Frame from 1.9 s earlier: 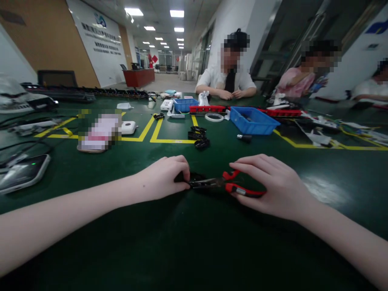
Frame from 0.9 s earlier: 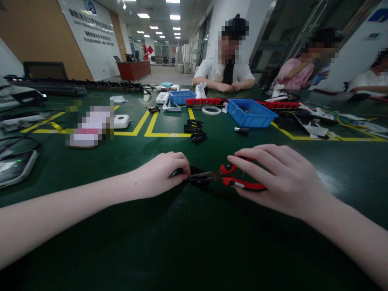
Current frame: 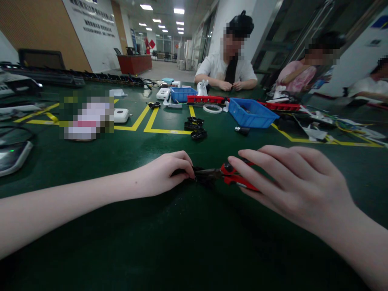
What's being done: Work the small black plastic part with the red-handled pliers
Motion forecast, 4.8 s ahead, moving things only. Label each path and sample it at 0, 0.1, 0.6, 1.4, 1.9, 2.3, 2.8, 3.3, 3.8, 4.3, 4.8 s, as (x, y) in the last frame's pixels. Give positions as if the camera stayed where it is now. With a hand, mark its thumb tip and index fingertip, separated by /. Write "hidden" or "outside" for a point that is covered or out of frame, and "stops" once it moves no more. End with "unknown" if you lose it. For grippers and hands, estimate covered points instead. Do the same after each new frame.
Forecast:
red-handled pliers: (226, 173) (231, 170) (235, 172) (224, 178) (235, 170) (228, 163) (222, 164) (223, 165) (226, 166) (230, 167) (228, 169)
left hand: (186, 175)/(193, 180) (186, 175)/(193, 180) (187, 176)/(193, 177) (186, 175)/(192, 176) (188, 177)/(192, 175) (193, 169)/(196, 171) (191, 163)/(191, 170) (191, 165)/(191, 174) (191, 165)/(193, 174) (195, 175)/(207, 157) (188, 176)/(196, 171)
right hand: (246, 175)/(226, 164) (250, 175)/(232, 163) (256, 176)/(239, 162) (249, 171)/(228, 172) (249, 172)/(244, 157) (230, 172)/(227, 155) (223, 175)/(221, 157) (224, 176)/(222, 161) (227, 176)/(225, 160) (233, 176)/(229, 162) (232, 177)/(229, 165)

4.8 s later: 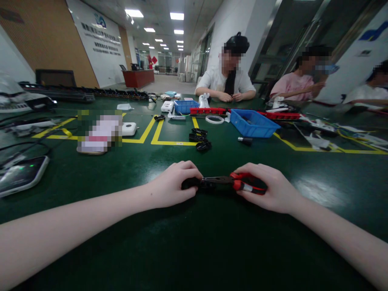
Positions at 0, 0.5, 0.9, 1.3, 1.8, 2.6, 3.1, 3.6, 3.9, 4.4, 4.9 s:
left hand: (195, 189)/(203, 183) (198, 187)/(201, 184) (199, 188)/(201, 183) (199, 188)/(201, 184) (200, 189)/(202, 184) (199, 188)/(201, 182) (198, 191)/(200, 184) (198, 191)/(200, 186) (200, 192)/(200, 185) (202, 180)/(203, 183) (202, 181)/(203, 188)
right hand: (238, 188)/(234, 177) (237, 190)/(232, 177) (235, 189)/(230, 176) (236, 189)/(231, 177) (237, 189)/(231, 175) (240, 186)/(235, 172) (243, 186)/(236, 169) (241, 188)/(232, 175) (245, 184)/(237, 172) (237, 185)/(232, 173) (237, 187)/(232, 172)

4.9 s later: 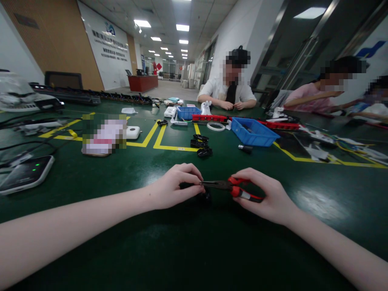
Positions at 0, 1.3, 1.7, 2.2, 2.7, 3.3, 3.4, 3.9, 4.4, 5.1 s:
small black plastic part: (201, 193) (201, 193) (198, 189) (197, 188) (195, 188) (195, 186) (195, 187) (195, 188) (195, 187) (193, 181)
left hand: (203, 187)/(204, 194) (201, 190)/(208, 188) (200, 194)/(203, 188) (201, 197)/(203, 188) (201, 198)/(205, 189) (199, 194)/(199, 186) (199, 194)/(199, 188) (199, 195)/(200, 191) (200, 194)/(200, 191) (197, 187)/(199, 184)
right hand: (237, 195)/(233, 180) (236, 195)/(232, 181) (237, 197)/(233, 183) (239, 198)/(235, 184) (238, 198)/(235, 184) (237, 197)/(232, 184) (236, 198)/(231, 184) (235, 198)/(231, 185) (235, 199)/(230, 186) (231, 197)/(225, 183)

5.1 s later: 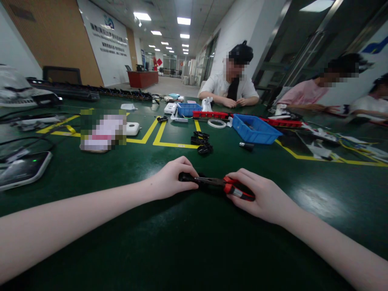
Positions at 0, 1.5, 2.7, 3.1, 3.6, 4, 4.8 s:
red-handled pliers: (226, 185) (221, 175) (223, 173) (229, 166) (225, 169) stops
small black plastic part: (193, 179) (188, 170) (189, 170) (191, 172) stops
left hand: (197, 184)/(198, 181) (192, 177)/(193, 174) (191, 176)/(196, 164) (192, 181)/(197, 166) (193, 182)/(196, 167) stops
right hand: (231, 194)/(225, 180) (226, 182)/(221, 169) (228, 179)/(225, 162) (230, 174)/(231, 155) (227, 176)/(227, 157) (227, 176)/(225, 159) (224, 178)/(222, 159)

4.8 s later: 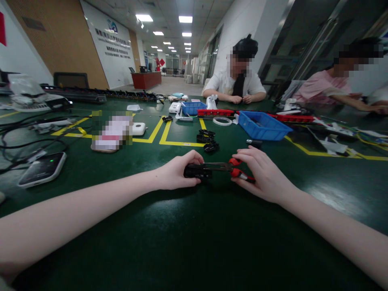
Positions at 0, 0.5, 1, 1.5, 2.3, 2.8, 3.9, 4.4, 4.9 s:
red-handled pliers: (232, 168) (230, 173) (229, 174) stops
left hand: (200, 182)/(203, 166) (198, 182)/(209, 169) (198, 179)/(211, 161) (199, 181)/(210, 163) (201, 181)/(210, 162) (205, 185)/(211, 168) (205, 188)/(211, 171) stops
right hand: (233, 176)/(230, 157) (233, 180)/(231, 163) (232, 180)/(230, 163) (232, 180)/(229, 164) (232, 182)/(230, 167) (233, 185)/(231, 172) stops

